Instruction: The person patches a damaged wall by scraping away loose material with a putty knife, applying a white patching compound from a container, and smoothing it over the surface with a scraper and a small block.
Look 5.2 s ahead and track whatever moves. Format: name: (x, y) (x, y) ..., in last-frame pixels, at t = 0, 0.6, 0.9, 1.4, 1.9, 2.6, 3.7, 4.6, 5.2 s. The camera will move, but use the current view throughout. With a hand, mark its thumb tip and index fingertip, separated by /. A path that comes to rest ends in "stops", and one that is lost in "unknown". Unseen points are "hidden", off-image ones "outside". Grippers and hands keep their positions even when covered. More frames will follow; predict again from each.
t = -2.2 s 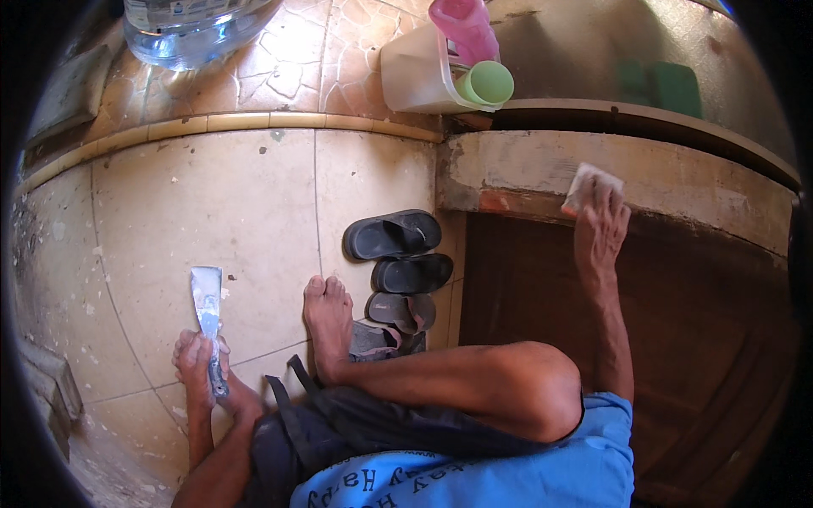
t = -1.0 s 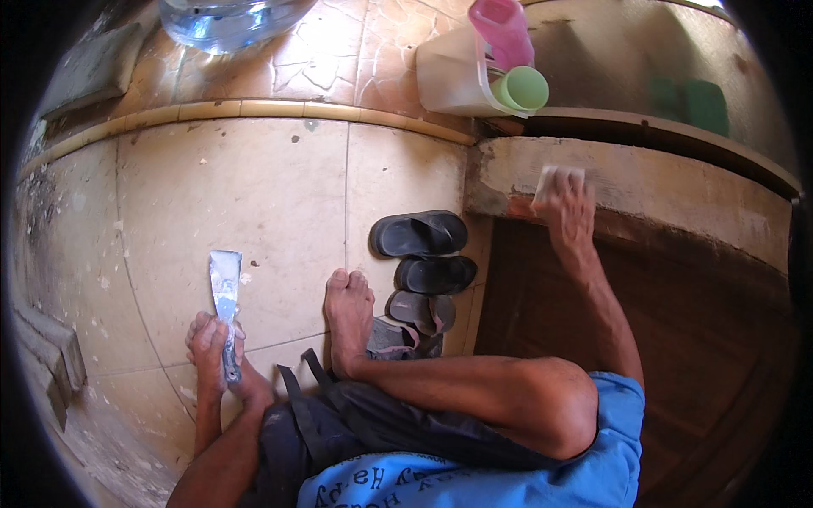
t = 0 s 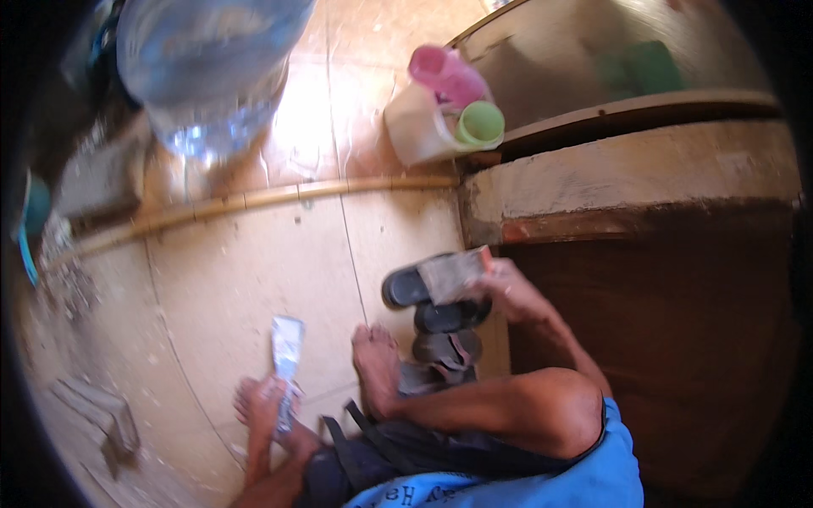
putty knife with dark handle: (286, 363) (287, 363) (293, 351) (302, 330) (306, 311) (306, 356) (141, 321) (162, 403) (177, 418)
flat rectangular scraper with orange edge: (455, 273) (358, 299) (357, 320) (369, 297) (349, 311) (363, 308) (187, 308) hidden hidden
left hand: (278, 383)/(284, 384) (276, 383)/(285, 377) (283, 370)/(291, 367) (297, 336)/(301, 339) (308, 325)/(311, 330) (295, 366)/(306, 364) (158, 367)/(149, 333) (177, 428)/(186, 420) (189, 437)/(200, 429)
right hand: (468, 283)/(460, 283) (365, 316)/(353, 302) (375, 340)/(348, 319) (398, 326)/(381, 308) (373, 324)/(352, 302) (348, 393)/(323, 382) (218, 326)/(207, 300) unknown

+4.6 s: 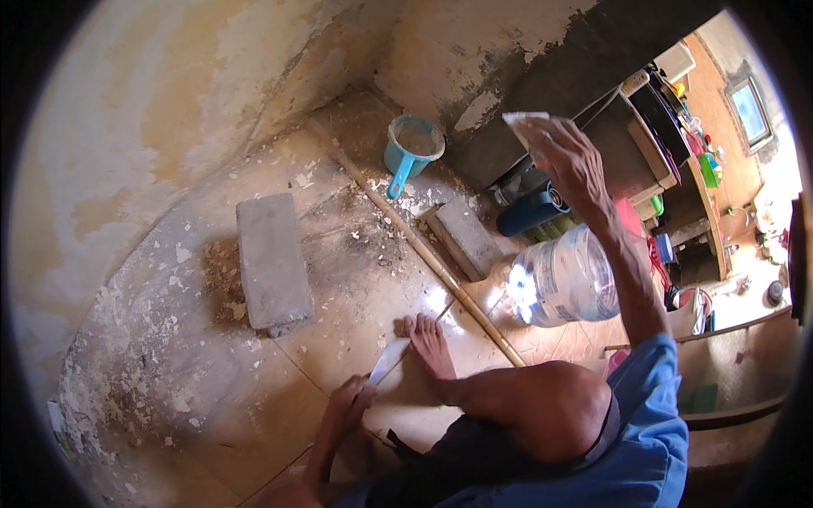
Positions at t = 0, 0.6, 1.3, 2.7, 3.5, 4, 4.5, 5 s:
putty knife with dark handle: (381, 368) (347, 378) (369, 350) (372, 189) (373, 208) (351, 192) (365, 175) (388, 308)
flat rectangular scraper with orange edge: (528, 135) (530, 66) (537, 56) (362, 286) (358, 286) (423, 239) (425, 209) (581, 103)
blue plastic dipper of patching compound: (414, 144) (414, 144) (414, 144) (384, 207) (379, 211) (382, 201) stops
left hand: (371, 388)/(372, 391) (346, 396)/(348, 401) (357, 361)/(360, 371) (358, 186)/(349, 187) (365, 208)/(358, 209) (330, 206)/(329, 192) (330, 198)/(346, 175) (372, 326)/(370, 317)
right hand: (542, 150)/(525, 122) (539, 79)/(521, 57) (545, 77)/(526, 43) (370, 283)/(367, 296) (367, 285)/(361, 296) (429, 245)/(419, 242) (434, 216)/(417, 201) (587, 126)/(582, 116)

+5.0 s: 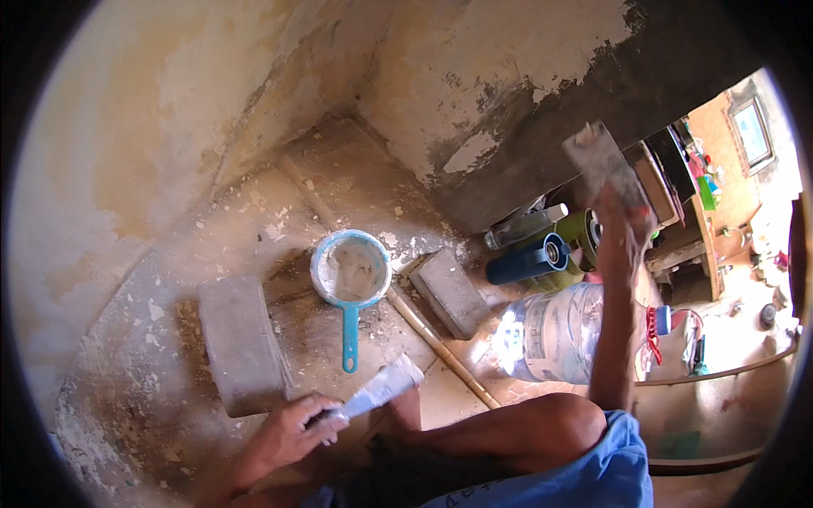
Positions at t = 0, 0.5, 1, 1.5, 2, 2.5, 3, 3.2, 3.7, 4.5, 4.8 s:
putty knife with dark handle: (362, 401) (370, 421) (357, 412) (355, 408) stops
flat rectangular scraper with orange edge: (605, 165) (580, 113) (609, 122) (604, 66) (563, 109) (560, 71) (561, 62) (593, 118) (550, 71) (572, 93) (564, 100)
left hand: (344, 422)/(343, 408) (360, 440)/(357, 428) (349, 431)/(346, 425) (347, 429)/(345, 422) (346, 427)/(339, 419) (347, 428)/(344, 423) (347, 428)/(343, 421) (348, 428)/(346, 422) (345, 428)/(343, 422) stops
right hand: (609, 196)/(605, 182) (588, 119)/(574, 90) (613, 147)/(602, 110) (595, 83)/(587, 53) (564, 128)/(556, 98) (558, 80)/(559, 64) (578, 87)/(554, 50) (603, 129)/(583, 97) (554, 79)/(549, 54) (579, 102)/(564, 74) (568, 114)/(554, 79)

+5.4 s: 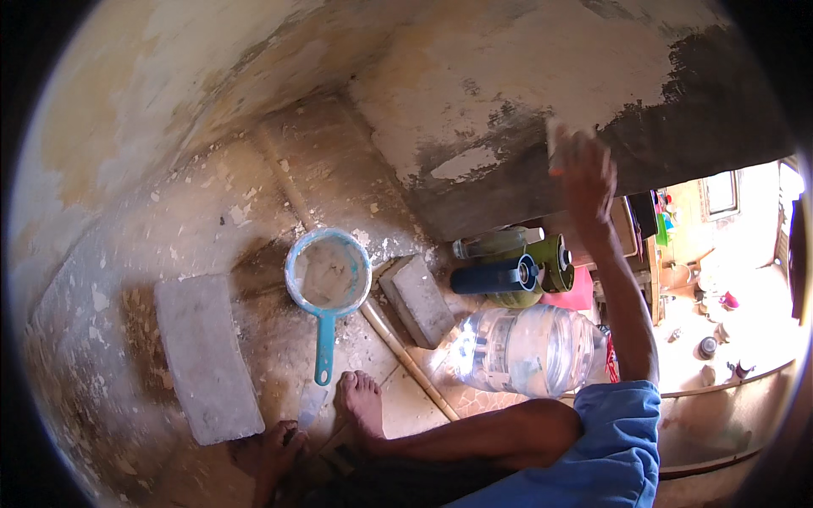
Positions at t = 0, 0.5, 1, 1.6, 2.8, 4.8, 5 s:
flat rectangular scraper with orange edge: (567, 144) (581, 135) (579, 101) (588, 91) (600, 84) (587, 165) (550, 209)
left hand: (302, 436)/(297, 429) (303, 436)/(298, 427) (304, 436)/(300, 429) (304, 437)/(297, 427) (296, 434)/(288, 425) (301, 422)/(295, 411) (313, 441)/(311, 431)
right hand: (574, 161)/(572, 125) (582, 148)/(578, 118) (589, 126)/(572, 88) (586, 105)/(590, 73) (605, 102)/(600, 70) (587, 177)/(590, 147) (557, 234)/(553, 217)

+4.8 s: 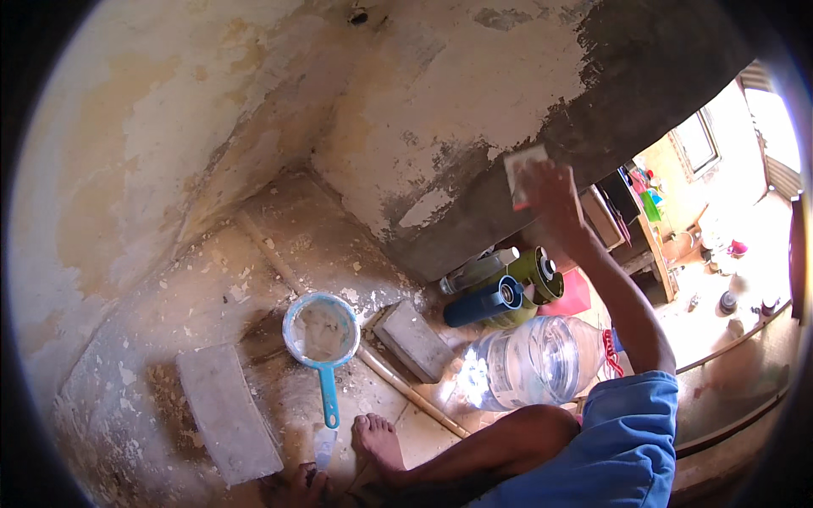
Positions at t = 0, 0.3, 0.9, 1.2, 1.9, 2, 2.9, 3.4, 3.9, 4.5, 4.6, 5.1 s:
putty knife with dark handle: (323, 457) (339, 466) (314, 476) (325, 430) (310, 403) (314, 402) (285, 350) (297, 326) (310, 325) (300, 328) (300, 328) (295, 339)
flat rectangular scraper with orange edge: (528, 175) (494, 231) (395, 350) (385, 361) (370, 380) (365, 380) (382, 368) (333, 427) (323, 422) (323, 421) (323, 422) (375, 375)
left hand: (324, 468)/(317, 460) (337, 483)/(334, 474) (310, 494)/(314, 491) (322, 451)/(324, 447) (306, 437)/(300, 419) (302, 434)/(303, 410) (279, 367)/(272, 357) (282, 338)/(278, 326) (292, 321)/(287, 325) (289, 334)/(286, 321) (289, 336)/(286, 322) (278, 370)/(272, 353)
right hand: (532, 186)/(526, 159) (506, 251)/(500, 237) (413, 351)/(405, 348) (401, 375)/(393, 366) (388, 380)/(378, 377) (384, 380)/(370, 376) (394, 375)/(376, 360) (345, 430)/(334, 427) (334, 424)/(321, 423) (333, 422)/(315, 417) (333, 422)/(316, 418) (383, 382)/(367, 374)

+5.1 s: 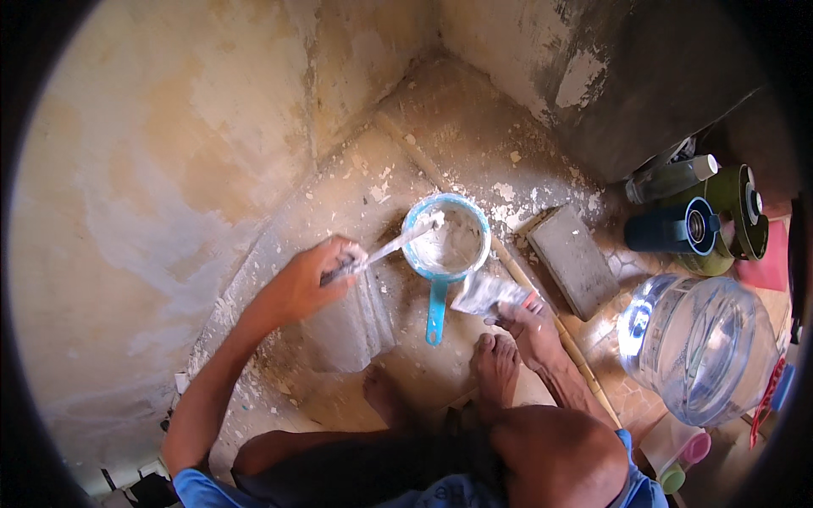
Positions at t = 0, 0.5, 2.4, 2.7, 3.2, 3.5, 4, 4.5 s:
putty knife with dark handle: (384, 250) (383, 291) (252, 263) (349, 383) (347, 367) (328, 368) (344, 361) (348, 363)
flat rectangular scraper with orange edge: (495, 298) (469, 271) hidden hidden hidden hidden hidden hidden
left hand: (353, 283)/(357, 264) (346, 325)/(357, 306) (238, 313)/(232, 287) (311, 404)/(323, 382) (313, 395)/(327, 375) (302, 394)/(317, 375) (311, 388)/(332, 363) (311, 388)/(333, 362)
right hand: (499, 309)/(489, 294) (478, 283)/(459, 253) unknown

